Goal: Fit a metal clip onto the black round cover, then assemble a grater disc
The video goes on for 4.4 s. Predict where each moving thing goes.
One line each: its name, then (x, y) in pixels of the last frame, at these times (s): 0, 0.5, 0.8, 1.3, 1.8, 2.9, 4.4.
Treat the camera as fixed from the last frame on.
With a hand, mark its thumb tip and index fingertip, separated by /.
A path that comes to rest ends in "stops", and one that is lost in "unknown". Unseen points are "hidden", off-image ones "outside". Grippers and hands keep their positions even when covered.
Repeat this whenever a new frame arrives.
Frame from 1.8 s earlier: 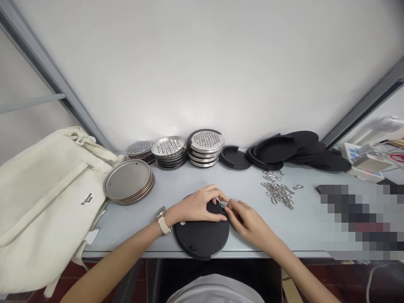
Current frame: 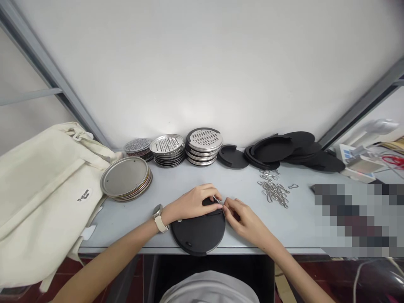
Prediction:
left hand: (221, 206)/(222, 203) (223, 217)/(224, 204) (223, 217)/(224, 207) (223, 215)/(224, 206) (223, 216)/(223, 204) (217, 198)/(219, 201) (216, 197)/(220, 200)

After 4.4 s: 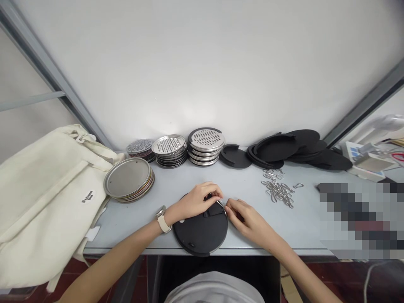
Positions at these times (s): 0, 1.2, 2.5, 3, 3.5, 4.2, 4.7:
left hand: (219, 197)/(223, 201) (227, 215)/(220, 206) (227, 220)/(223, 206) (225, 216)/(224, 207) (225, 216)/(222, 210) (226, 215)/(223, 205) (226, 215)/(221, 207)

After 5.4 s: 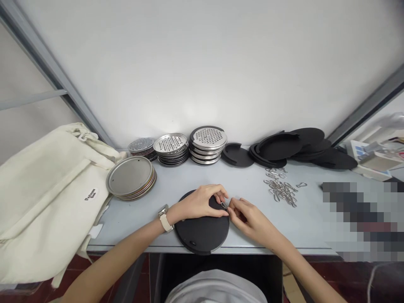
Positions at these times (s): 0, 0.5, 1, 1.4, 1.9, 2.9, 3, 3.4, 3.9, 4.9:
left hand: (229, 216)/(228, 201) (229, 217)/(227, 204) (229, 208)/(227, 205) (226, 203)/(226, 206) (225, 200)/(226, 204) (226, 204)/(227, 201) (228, 209)/(226, 202) (225, 202)/(226, 204) (225, 202)/(226, 205) (225, 211)/(229, 202)
right hand: (230, 210)/(236, 219) (230, 208)/(236, 216) (230, 209)/(235, 217) (230, 205)/(236, 215) (229, 208)/(229, 211) (229, 208)/(234, 219) stops

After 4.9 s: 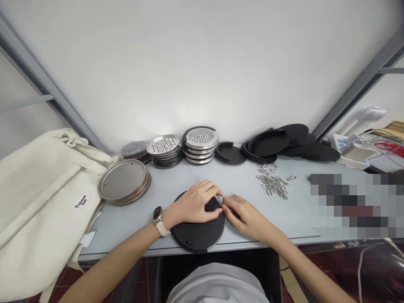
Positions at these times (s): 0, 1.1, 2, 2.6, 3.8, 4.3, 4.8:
left hand: (219, 209)/(222, 199) (221, 213)/(224, 197) (222, 209)/(223, 202) (216, 195)/(220, 200) (220, 210)/(221, 198) (220, 210)/(218, 202) (219, 210)/(215, 209)

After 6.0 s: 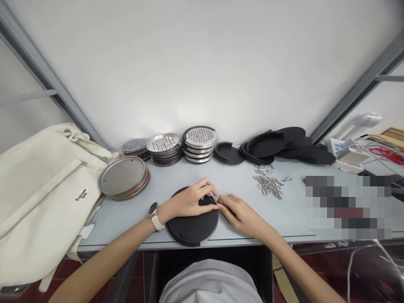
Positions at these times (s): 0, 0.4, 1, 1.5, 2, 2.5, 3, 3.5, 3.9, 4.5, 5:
left hand: (216, 208)/(218, 198) (217, 209)/(218, 199) (214, 198)/(214, 200) (210, 191)/(208, 191) (215, 208)/(214, 196) (215, 209)/(217, 195) (214, 209)/(216, 197) stops
right hand: (219, 206)/(219, 213) (220, 206)/(220, 213) (220, 205)/(222, 214) (215, 198)/(220, 209) (216, 200)/(220, 211) (218, 203)/(224, 214) stops

